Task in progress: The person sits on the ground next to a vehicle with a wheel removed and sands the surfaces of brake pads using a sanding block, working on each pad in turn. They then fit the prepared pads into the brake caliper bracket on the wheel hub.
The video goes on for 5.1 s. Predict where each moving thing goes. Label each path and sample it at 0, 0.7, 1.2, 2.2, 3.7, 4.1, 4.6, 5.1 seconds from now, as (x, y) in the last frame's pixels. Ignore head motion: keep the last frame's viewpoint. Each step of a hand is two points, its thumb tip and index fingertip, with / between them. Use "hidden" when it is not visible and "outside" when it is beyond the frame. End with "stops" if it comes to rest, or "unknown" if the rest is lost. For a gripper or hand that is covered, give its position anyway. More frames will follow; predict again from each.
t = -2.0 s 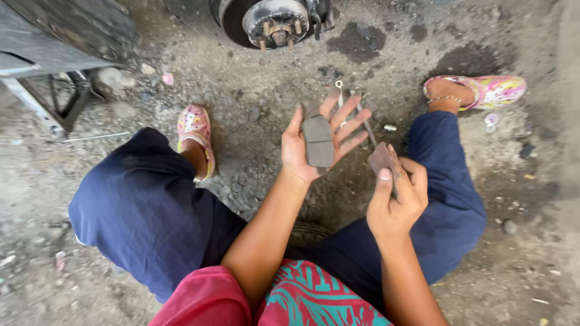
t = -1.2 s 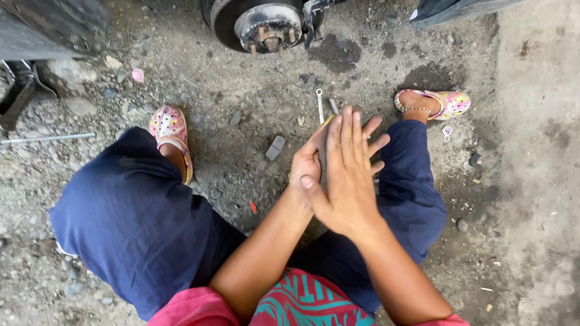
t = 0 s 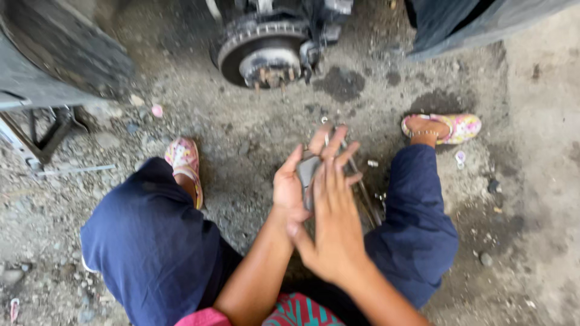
grey brake pad: (309, 174) (314, 178) (313, 169) (309, 172) (319, 165) (329, 168) (306, 166) (328, 170)
left hand: (305, 149)/(336, 128) (311, 147)/(337, 124) (303, 142)/(331, 121) (296, 147)/(324, 120) (307, 149)/(337, 133) (307, 146)/(340, 130) stops
right hand: (289, 219)/(321, 165) (296, 213)/(332, 160) (283, 228)/(320, 165) (294, 235)/(333, 161) (283, 242)/(306, 165) (280, 254)/(304, 176) (276, 253)/(308, 173) (274, 242)/(304, 172)

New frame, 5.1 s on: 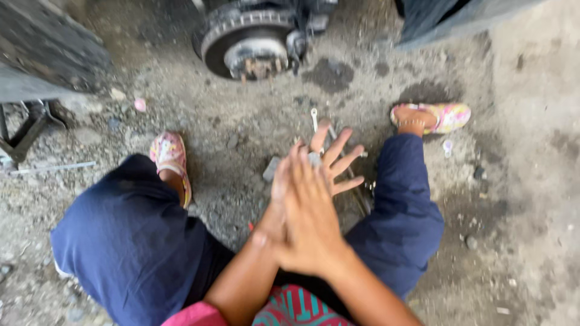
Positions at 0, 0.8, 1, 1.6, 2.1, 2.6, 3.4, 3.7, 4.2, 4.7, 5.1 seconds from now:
grey brake pad: (314, 160) (302, 161) (299, 161) (290, 160) (316, 165) (305, 178) (289, 199) (276, 182) (289, 173) (291, 178) (290, 180)
left hand: (289, 138)/(323, 116) (290, 137)/(325, 120) (299, 140)/(345, 127) (290, 141)/(322, 120) (291, 135)/(329, 116) (301, 153)/(339, 139) (285, 158)/(323, 147) (266, 150)/(302, 131) (284, 142)/(319, 125) (288, 143)/(318, 129) (282, 141)/(312, 124)
right hand: (259, 236)/(288, 162) (300, 200)/(294, 183) (288, 215)/(306, 156) (265, 244)/(305, 163) (256, 237)/(289, 160) (301, 234)/(310, 185) (279, 257)/(299, 190) (260, 262)/(286, 183) (275, 252)/(306, 176) (272, 235)/(306, 168) (277, 248)/(312, 175)

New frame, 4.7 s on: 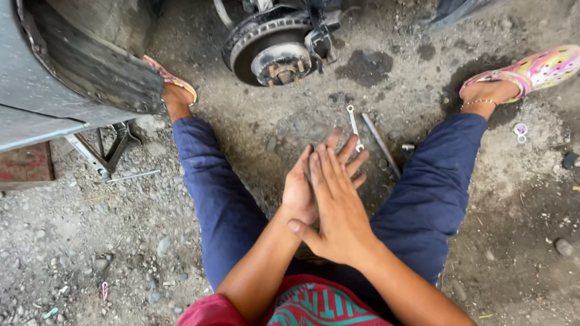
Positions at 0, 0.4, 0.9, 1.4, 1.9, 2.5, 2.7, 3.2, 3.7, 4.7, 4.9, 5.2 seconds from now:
grey brake pad: (309, 176) (306, 176) (312, 178) (308, 176) (309, 194) (304, 179) (302, 174) (301, 176) (316, 184) (323, 181) (332, 183) (356, 175)
reddish-brown sanding block: hidden hidden hidden hidden hidden hidden hidden hidden hidden (384, 199) (354, 225) (378, 216)
left hand: (301, 142)/(334, 126) (295, 140)/(326, 121) (302, 142)/(334, 122) (308, 153)/(342, 133) (299, 153)/(333, 134) (293, 151)/(328, 131) (289, 148)/(321, 122) (286, 146)/(327, 124) (281, 149)/(333, 133) (293, 145)/(332, 125) (304, 148)/(335, 143) (335, 155)/(351, 148)
right hand: (289, 230)/(316, 164) (294, 242)/(322, 171) (299, 237)/(333, 160) (292, 261)/(313, 180) (288, 252)/(313, 172) (285, 263)/(310, 180) (280, 266)/(309, 183) (290, 265)/(316, 178) (291, 251)/(328, 165) (403, 199)/(387, 186) (375, 206)/(357, 202) (391, 188)/(384, 193)

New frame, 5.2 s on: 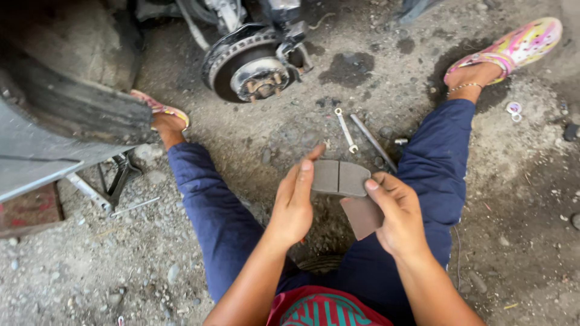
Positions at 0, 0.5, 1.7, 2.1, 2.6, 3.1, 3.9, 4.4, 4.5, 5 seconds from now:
grey brake pad: (340, 177) (355, 170) hidden (336, 176) stops
grey brake pad: hidden (312, 161) (311, 174) (313, 172) (307, 178) (290, 166) (292, 183) (298, 197) (297, 200) (296, 187)
reddish-brown sanding block: (362, 216) (380, 210) hidden hidden (358, 169) (345, 177) (299, 182) (308, 180) (310, 180) (310, 186)
left hand: (307, 161)/(326, 152) (320, 161)/(347, 166) (312, 173)/(300, 167) (317, 171)/(308, 165) (307, 168)/(301, 167) (276, 165)/(285, 135) (275, 171)/(300, 164) (285, 172)/(320, 169) (281, 171)/(319, 170) (273, 168)/(313, 164)
right hand: (372, 186)/(366, 192) (390, 176)/(385, 186) (345, 173)/(352, 177) (353, 189)/(356, 183) (361, 159)/(360, 158) (361, 174)/(355, 168) (293, 250)/(300, 193) (285, 252)/(304, 187) (288, 258)/(302, 191) (287, 260)/(300, 195)

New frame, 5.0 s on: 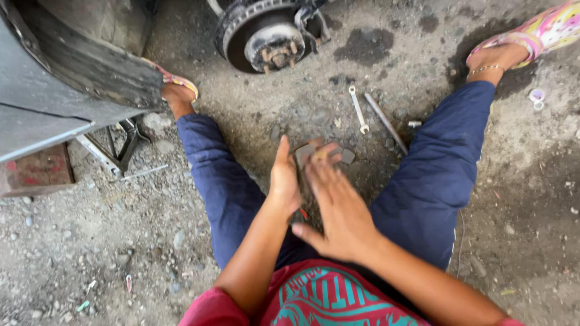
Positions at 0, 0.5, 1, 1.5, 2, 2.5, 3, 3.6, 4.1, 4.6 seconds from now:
reddish-brown sanding block: (320, 156) (321, 145) (319, 149) (324, 138) (310, 160) (309, 164) (306, 152) (299, 164) (297, 171) (302, 155)
left hand: (283, 138)/(323, 137) (289, 140)/(331, 142) (284, 133)/(330, 134) (283, 133)/(331, 132) (277, 134)/(330, 139) (276, 132)/(330, 137) (286, 126)/(336, 136) (272, 125)/(333, 139) (257, 135)/(320, 136) (263, 131)/(323, 134)
right hand: (293, 227)/(310, 165) (290, 229)/(310, 162) (290, 236)/(308, 164) (290, 228)/(310, 157) (296, 221)/(311, 169) (301, 211)/(316, 160) (302, 209)/(316, 150) (294, 225)/(308, 160) (293, 226)/(304, 160) (297, 219)/(313, 153)

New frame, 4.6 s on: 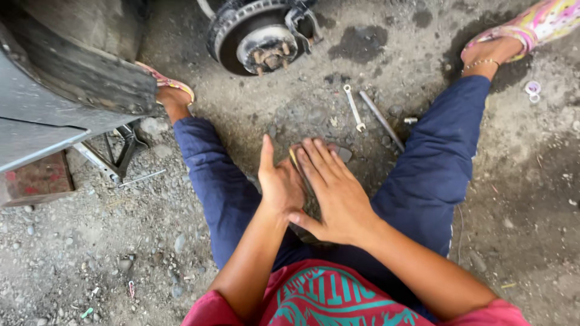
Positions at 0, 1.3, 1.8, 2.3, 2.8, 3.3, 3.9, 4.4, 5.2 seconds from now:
grey brake pad: (297, 158) (298, 160) (295, 165) (301, 160) (306, 156) (308, 159) (356, 135) (340, 141) (326, 147)
reddish-brown sanding block: (295, 158) (297, 161) (292, 173) (307, 164) (299, 173) (322, 168) (385, 158) (392, 156) (399, 150)
left hand: (255, 134)/(316, 136) (264, 134)/(309, 129) (264, 136)/(316, 142) (263, 133)/(315, 138) (267, 129)/(321, 138) (271, 128)/(316, 131) (308, 128)/(343, 103) (309, 125)/(334, 109) (305, 134)/(324, 123)
right hand: (291, 222)/(305, 155) (294, 219)/(307, 160) (295, 227)/(301, 166) (299, 217)/(311, 156) (300, 225)/(307, 164) (330, 196)/(328, 165) (378, 159)/(365, 160) (389, 158)/(395, 157) (400, 144)/(402, 142)

